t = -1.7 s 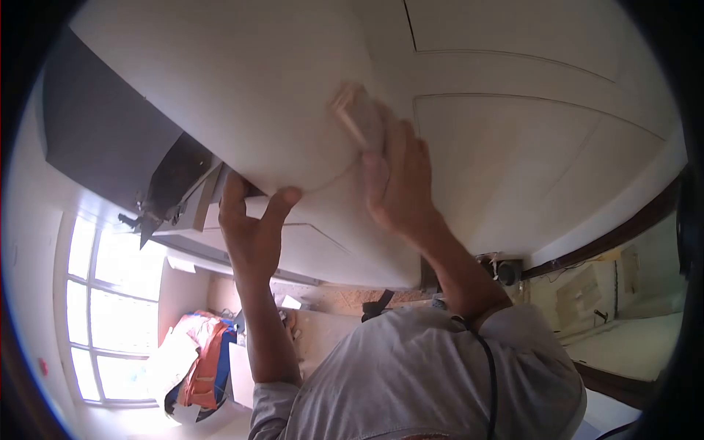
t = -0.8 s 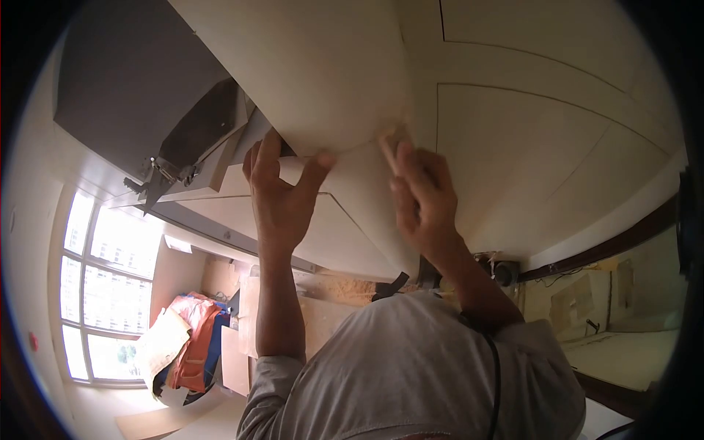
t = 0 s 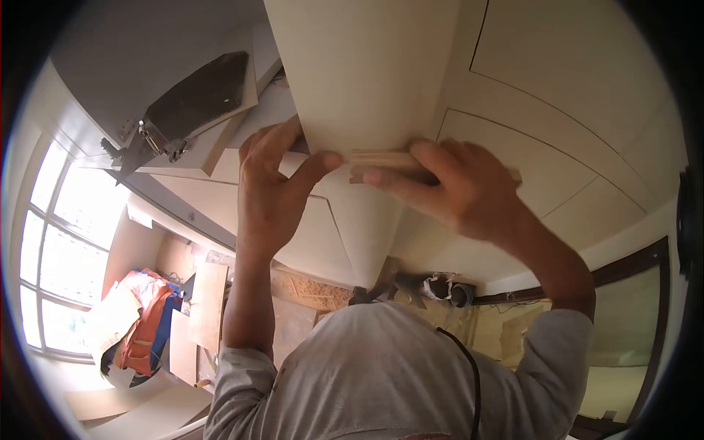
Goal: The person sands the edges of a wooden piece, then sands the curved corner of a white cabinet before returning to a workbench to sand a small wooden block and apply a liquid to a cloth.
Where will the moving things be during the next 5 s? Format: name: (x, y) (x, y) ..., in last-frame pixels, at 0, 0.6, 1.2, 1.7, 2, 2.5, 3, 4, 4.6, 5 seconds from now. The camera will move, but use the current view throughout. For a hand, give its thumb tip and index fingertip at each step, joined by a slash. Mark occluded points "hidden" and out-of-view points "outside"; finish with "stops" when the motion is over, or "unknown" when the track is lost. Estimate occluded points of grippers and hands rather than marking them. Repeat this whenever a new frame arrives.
long wooden sanding block: (416, 168) (469, 166) (449, 179) (462, 169) (466, 137) (466, 131) (472, 119) outside hidden hidden
left hand: (339, 151)/(323, 115) (372, 161)/(328, 116) (390, 154)/(313, 101) (387, 158)/(311, 104) (392, 156)/(317, 104) (388, 158)/(318, 112) (386, 149)/(324, 100) (380, 137)/(319, 103) (381, 139)/(318, 106) (381, 139)/(322, 110)
right hand: (428, 187)/(381, 171) (437, 185)/(442, 142) (460, 145)/(454, 117) (463, 110)/(444, 103) (459, 75)/(442, 83) (452, 64)/(439, 79) (472, 62)/(455, 54) outside unknown

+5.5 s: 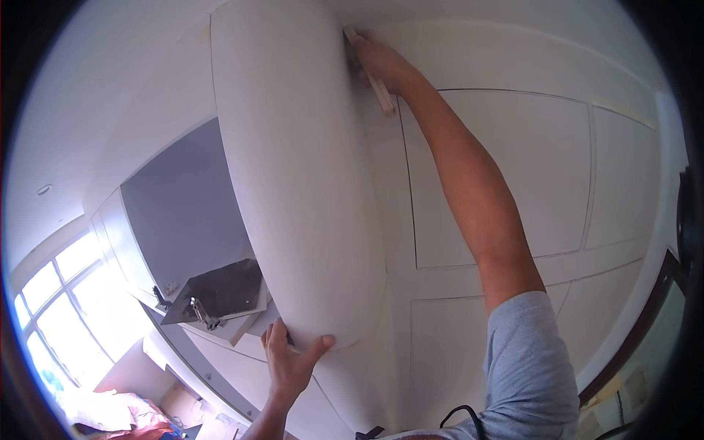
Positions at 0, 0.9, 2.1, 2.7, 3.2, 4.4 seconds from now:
long wooden sanding block: (372, 77) (368, 76) (363, 81) (340, 77) (314, 35) outside
right hand: (355, 34)/(351, 37) (349, 33)/(347, 31) (342, 27)/(341, 26) (316, 30)/(319, 9) (284, 21)/outside (264, 1)/(225, 3)

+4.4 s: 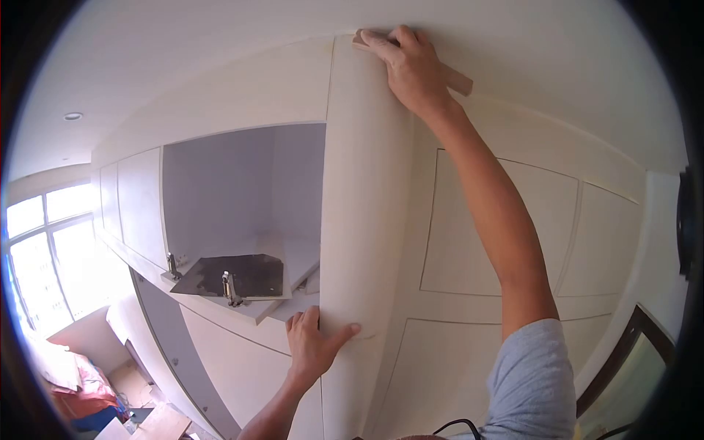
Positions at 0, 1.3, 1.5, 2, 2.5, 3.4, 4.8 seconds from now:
long wooden sanding block: (416, 63) (390, 259) (392, 167) (380, 234) (385, 193) (414, 198) (408, 188)
left hand: (357, 324)/(324, 323) (346, 321)/(325, 320) (345, 322)/(327, 321) (339, 320)/(327, 318) (319, 240)/(321, 242) (357, 220)/(327, 199) (353, 220)/(325, 200)
right hand: (390, 51)/(363, 37) (361, 250)/(335, 240) (363, 178)/(338, 166) (356, 231)/(327, 216) (366, 185)/(339, 163) (412, 178)/(417, 159) (415, 162)/(415, 161)

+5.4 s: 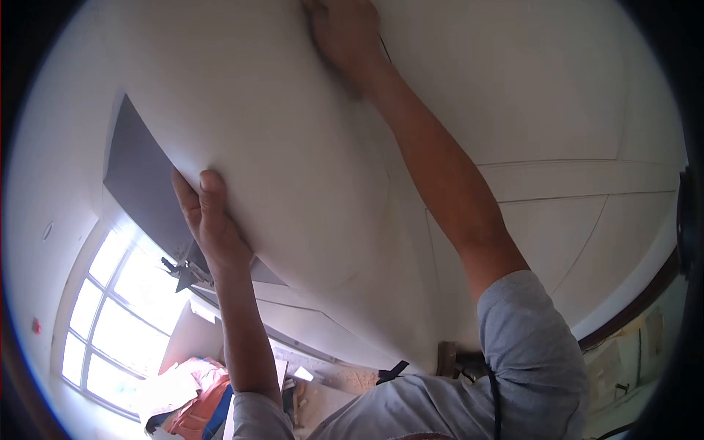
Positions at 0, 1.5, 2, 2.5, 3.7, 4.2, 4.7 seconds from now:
long wooden sanding block: (333, 53) (317, 68) (375, 180) (394, 230) (391, 216) (386, 261) (391, 239)
left hand: (203, 169)/(195, 144) (203, 164)/(195, 145) (212, 176)/(204, 148) (219, 193)/(209, 164) (220, 191)/(231, 165) (324, 264)/(270, 223) (326, 276)/(298, 244)
right hand: (314, 3)/(317, 4) (298, 33)/(300, 14) (372, 145)/(371, 127) (399, 218)/(395, 200) (393, 214)/(389, 197) (389, 262)/(389, 243) (392, 246)/(390, 231)

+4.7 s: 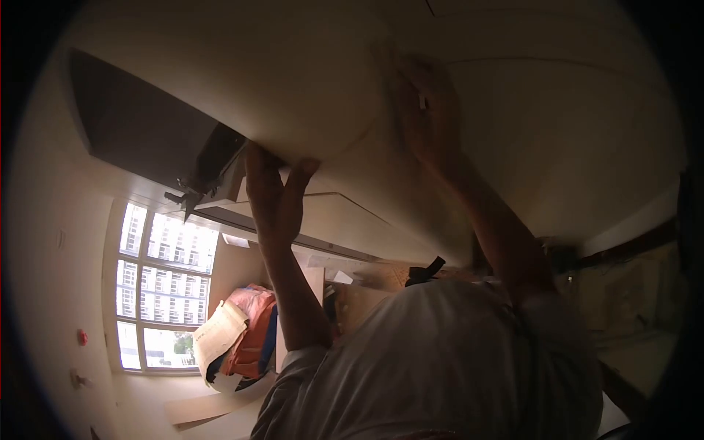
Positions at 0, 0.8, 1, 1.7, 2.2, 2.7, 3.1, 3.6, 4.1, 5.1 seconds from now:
long wooden sanding block: (394, 93) (345, 71) (439, 132) (443, 178) (440, 178) (444, 175) (448, 175) (460, 163) (398, 169) (412, 165)
left hand: (317, 151)/(279, 123) (292, 159)/(285, 138) (298, 157)/(291, 135) (422, 171)/(388, 115) (413, 177)/(395, 112) (412, 180)/(400, 107) (439, 114)/(423, 55) (398, 214)/(389, 148) (353, 178)/(281, 153) (359, 150)/(288, 138)
right hand: (398, 101)/(391, 82) (357, 74)/(346, 42) (450, 86)/(443, 70) (428, 130)/(436, 115) (433, 129)/(432, 124) (434, 130)/(431, 131) (445, 127)/(431, 128) (456, 135)/(447, 119) (389, 168)/(387, 126) (398, 163)/(408, 120)

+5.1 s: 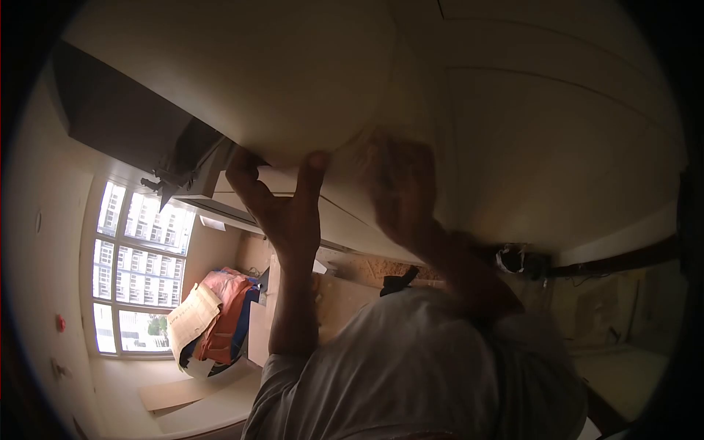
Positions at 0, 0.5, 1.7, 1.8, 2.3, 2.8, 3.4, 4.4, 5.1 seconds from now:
long wooden sanding block: (380, 167) (378, 138) (383, 128) (385, 132) (420, 172) (427, 170) (388, 150) (430, 182) (438, 152)
left hand: (324, 151)/(256, 133) (318, 148)/(253, 129) (336, 136)/(256, 129) (338, 133)/(256, 127) (350, 137)/(258, 130) (356, 137)/(256, 128) (350, 146)/(258, 131) (348, 158)/(259, 137) (358, 151)/(269, 127)
right hand: (365, 164)/(379, 122) (375, 145)/(387, 108) (383, 147)/(392, 95) (382, 148)/(393, 98) (387, 124)/(409, 91) (393, 112)/(404, 97) (381, 159)/(402, 106) (398, 131)/(419, 97) (390, 111)/(409, 78)

